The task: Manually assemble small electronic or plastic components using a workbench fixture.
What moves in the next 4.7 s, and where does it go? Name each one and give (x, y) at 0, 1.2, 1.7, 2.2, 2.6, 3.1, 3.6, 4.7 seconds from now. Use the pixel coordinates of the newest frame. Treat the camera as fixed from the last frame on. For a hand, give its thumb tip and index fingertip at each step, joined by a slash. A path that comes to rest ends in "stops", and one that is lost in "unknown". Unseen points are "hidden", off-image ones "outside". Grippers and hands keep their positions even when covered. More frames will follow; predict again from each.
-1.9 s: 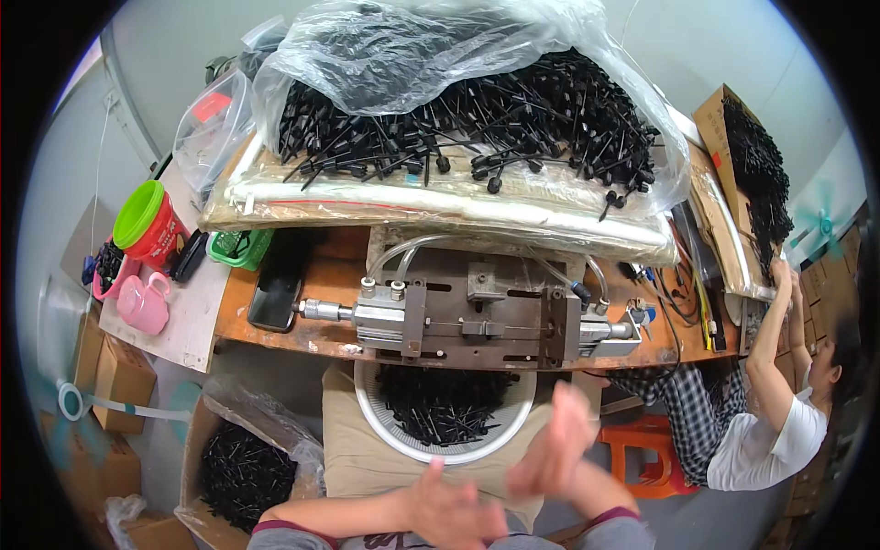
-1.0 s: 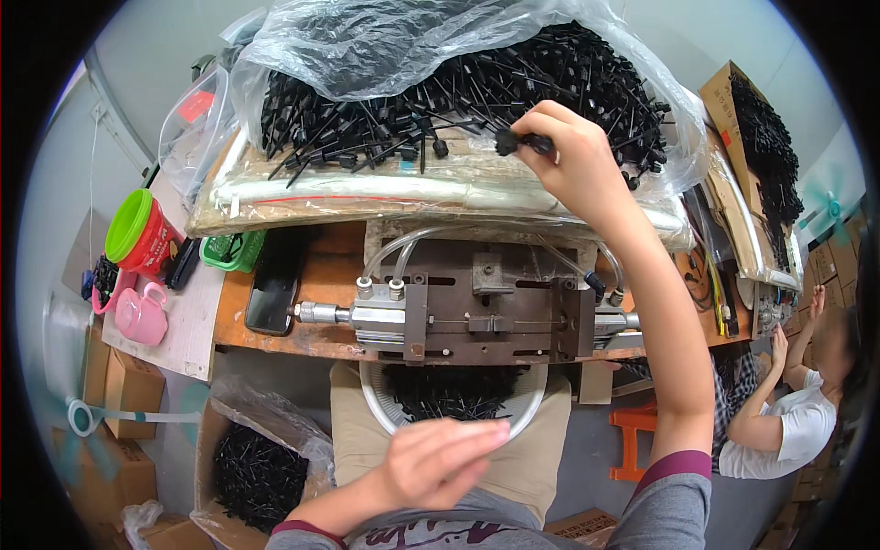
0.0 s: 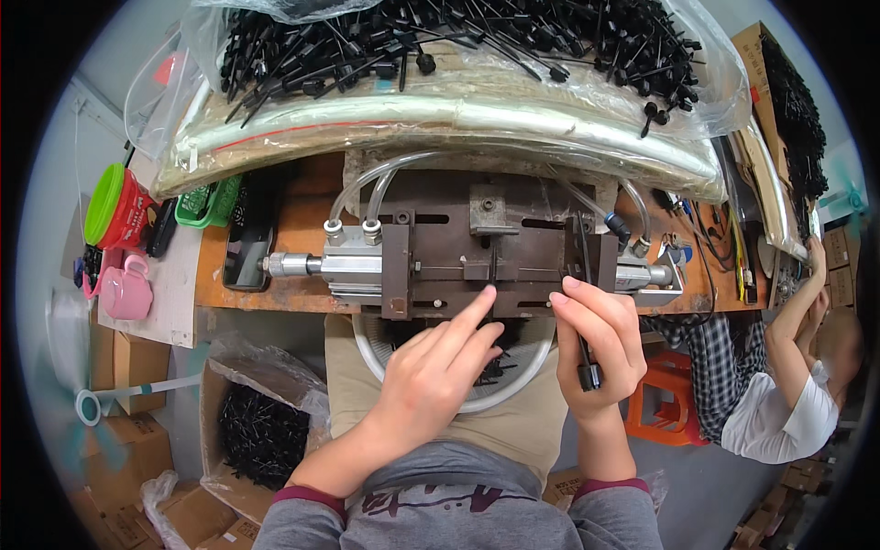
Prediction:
bunch of black plastic stems: (587, 323) (554, 334) (580, 340) (540, 306) (600, 314) (526, 301) (497, 260) hidden
black plastic stem: hidden (521, 367) (493, 259) (491, 284) hidden hidden hidden hidden
black plastic stem: hidden hidden hidden (521, 377) (493, 258) (495, 269) hidden hidden
left hand: (493, 355)/(495, 327) (511, 402)/(523, 364) (488, 335)/(490, 314) (506, 399)/(516, 368) (488, 341)/(494, 318) (483, 361)/(490, 337) (460, 416)/(475, 383) (472, 421)/(493, 387)
right hand: (555, 308)/(560, 293) (533, 334)/(531, 305) (560, 321)/(574, 313) (533, 337)/(542, 320) (565, 332)/(613, 298) (518, 348)/(525, 324) (500, 344)/(499, 322) (298, 72)/outside

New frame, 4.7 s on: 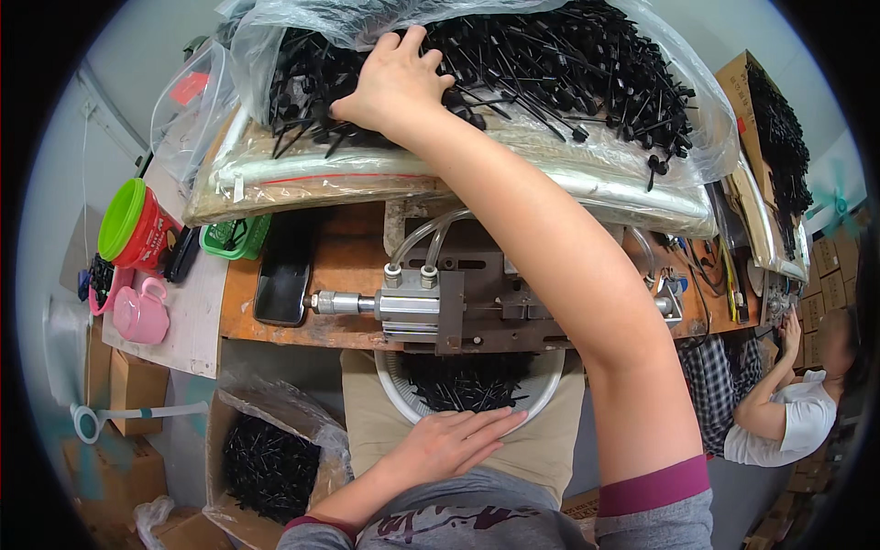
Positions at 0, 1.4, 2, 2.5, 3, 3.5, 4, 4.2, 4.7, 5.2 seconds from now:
black plastic stem: hidden hidden hidden (638, 92) (552, 229) (486, 351) (496, 305) (509, 302) (519, 292) hidden
black plastic stem: hidden hidden hidden hidden hidden hidden hidden hidden (655, 151) (541, 309)
left hand: (500, 446)/(520, 413) (515, 447)/(540, 421) (504, 446)/(526, 424) (493, 426)/(522, 408) (445, 339)/(449, 279) (458, 372)/(477, 353) (485, 370)/(494, 354) (493, 369)/(501, 352) (510, 369)/(517, 348) (546, 252)/(550, 232)
right hand: (336, 114)/(398, 47) (551, 150)/(543, 125) (579, 143)/(573, 131) (619, 83)/(625, 87) (542, 238)/(533, 248) (559, 162)/(567, 144) (538, 144)/(536, 136) (554, 134)/(547, 128) (668, 174)/(648, 148) (540, 372)/(546, 354)

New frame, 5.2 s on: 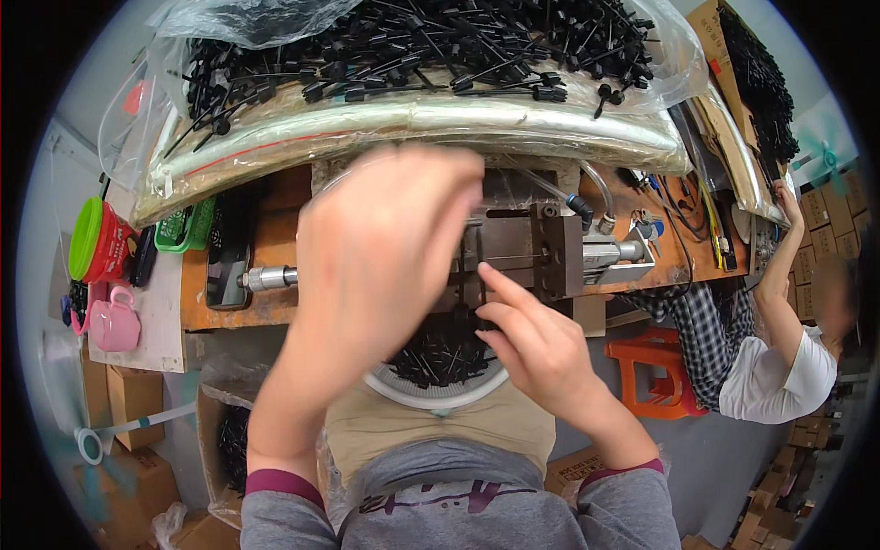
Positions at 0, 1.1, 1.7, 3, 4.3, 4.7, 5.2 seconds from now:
black plastic stem: hidden (501, 129) (458, 253) hidden hidden hidden hidden
bunch of black plastic stems: hidden hidden (541, 96) (619, 280) (616, 307) (565, 340) (515, 272)
black plastic stem: hidden hidden hidden (521, 289) (457, 304) (456, 253) hidden
left hand: (460, 195)/(462, 171) (451, 201)/(468, 151) (465, 330)/(465, 308) (521, 324)/(525, 301) (459, 358)/(471, 323) (450, 331)/(457, 306) (434, 315)/(437, 295)
right hand: (488, 332)/(489, 311) (549, 100)/(557, 77) (556, 114)/(553, 96) (625, 279)/(603, 262) (626, 313)/(603, 301) (579, 313)/(560, 321) (530, 297)/(509, 296)

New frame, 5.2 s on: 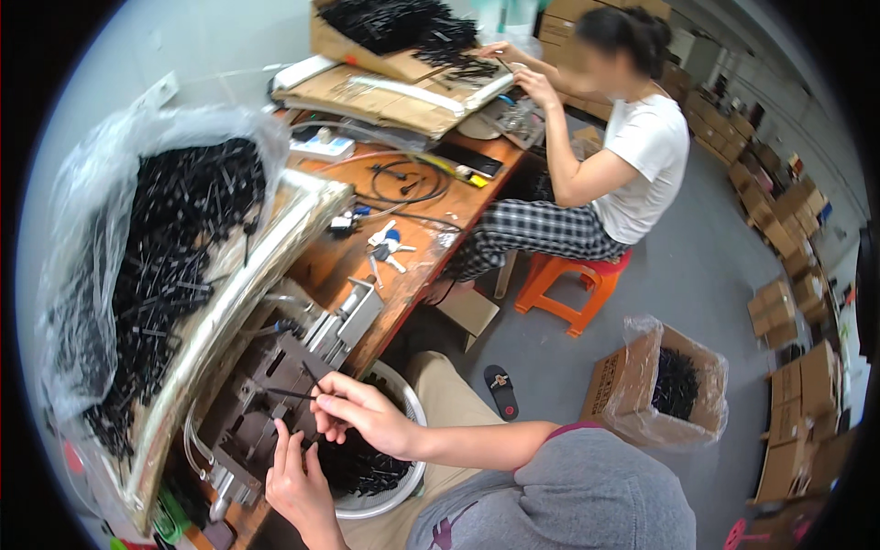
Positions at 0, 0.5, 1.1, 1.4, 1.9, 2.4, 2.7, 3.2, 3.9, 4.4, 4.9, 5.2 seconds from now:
bunch of black plastic stems: (305, 392) (298, 439) (295, 447) (325, 390) (308, 388) (305, 404) (279, 407) (274, 422) hidden hidden hidden hidden
black plastic stem: hidden hidden (279, 440) (277, 422) (274, 410) (258, 437) hidden hidden hidden hidden hidden hidden
black plastic stem: hidden hidden hidden hidden hidden hidden hidden (130, 367) (277, 410) (274, 405) hidden hidden
bunch of black plastic stems: hidden hidden hidden hidden hidden hidden hidden hidden (216, 256) (211, 270) (297, 402) (306, 402)
black plastic stem: hidden hidden hidden hidden hidden hidden hidden hidden hidden hidden (279, 439) (279, 416)
left hand: (311, 451)/(298, 440) (330, 469)/(304, 451) (327, 479)/(305, 461) (325, 461)/(308, 447) (324, 445)/(308, 437) (227, 426)/(209, 409) (135, 337)/(130, 315) (144, 377)/(135, 366) (325, 452)/(308, 443) (326, 445)/(305, 435) (323, 464)/(295, 445) (331, 447)/(311, 437)
right hand: (321, 398)/(315, 407) (304, 444)/(296, 446) (304, 448)/(295, 452) (321, 403)/(306, 393) (332, 412)/(324, 388) (335, 430)/(313, 419) (333, 440)/(315, 435) (308, 440)/(292, 424) (227, 265)/(219, 242) (228, 259)/(204, 255) (299, 403)/(272, 400) (309, 406)/(278, 398)

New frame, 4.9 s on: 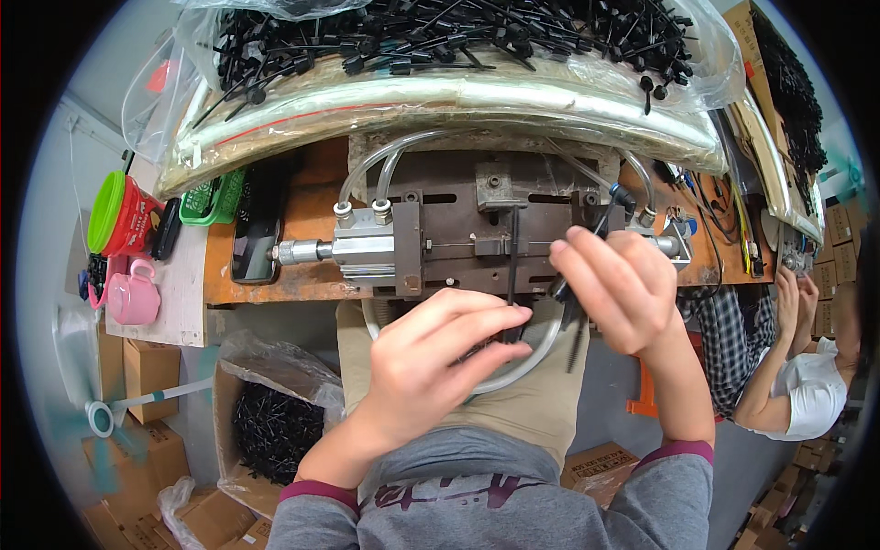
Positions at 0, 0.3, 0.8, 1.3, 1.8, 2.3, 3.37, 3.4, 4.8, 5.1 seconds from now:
bunch of black plastic stems: (577, 275) (576, 281) (557, 302) (590, 303) (588, 307) (624, 308) (504, 245) (509, 244) hidden hidden
black plastic stem: (512, 282) (501, 245) (502, 255) hidden hidden hidden hidden hidden hidden hidden
black plastic stem: hidden hidden (539, 327) (502, 248) (502, 256) hidden hidden hidden hidden hidden
black plastic stem: hidden hidden hidden hidden (557, 327) (501, 242) hidden hidden hidden hidden
black plastic stem: hidden hidden hidden hidden hidden hidden (536, 35) (536, 35) (501, 232) hidden
black plastic stem: hidden hidden hidden hidden hidden hidden hidden hidden (500, 107) (496, 200)
left hand: (508, 344)/(520, 306) (504, 321)/(507, 297) (522, 334)/(523, 303) (497, 326)/(506, 301) (517, 341)/(533, 307) (504, 324)/(503, 304) (498, 325)/(502, 303) (499, 324)/(504, 302) (500, 131)/(504, 100) (495, 292)/(495, 255)
right hand: (567, 272)/(562, 245) (557, 280)/(566, 250) (558, 326)/(550, 282) (557, 288)/(564, 269) (573, 294)/(563, 297) (661, 248)/(622, 303) (532, 38)/(517, 3) (533, 40)/(513, 4) (507, 306)/(521, 296) (526, 70)/(534, 43)

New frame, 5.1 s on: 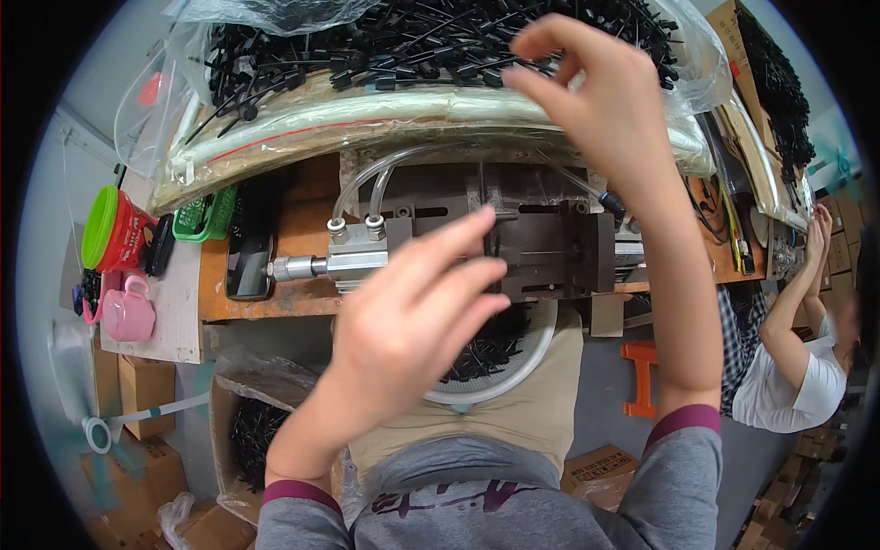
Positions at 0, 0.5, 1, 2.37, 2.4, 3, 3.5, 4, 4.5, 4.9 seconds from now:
black plastic stem: (488, 213) (490, 246) (493, 239) hidden hidden hidden hidden hidden hidden hidden
bunch of black plastic stems: hidden (533, 54) (557, 63) (648, 251) (647, 251) (593, 277) (609, 316) (545, 338) (555, 336) (563, 337)
black plastic stem: hidden hidden hidden (495, 252) (495, 249) (495, 270) hidden hidden hidden hidden
black plastic stem: hidden hidden hidden hidden hidden (534, 338) (495, 248) (494, 265) hidden hidden
black plastic stem: hidden hidden hidden hidden hidden hidden hidden hidden (446, 308) (492, 381)
black plastic stem: hidden hidden hidden hidden hidden hidden hidden hidden (499, 340) (507, 297)
left hand: (489, 303)/(488, 267) (495, 329)/(493, 309) (498, 323)/(494, 304) (503, 334)/(498, 311) (502, 330)/(497, 308) (515, 382)/(526, 329) (493, 328)/(498, 307) (518, 340)/(523, 305) (509, 349)/(480, 278) (510, 354)/(513, 323)
right hand: (515, 83)/(523, 55) (544, 69)/(540, 50) (562, 70)/(568, 58) (627, 230)/(602, 217) (632, 231)/(602, 222) (605, 251)/(570, 272) (577, 271)/(580, 241) (541, 303)/(536, 260) (553, 302)/(550, 259) (549, 287)/(549, 249)

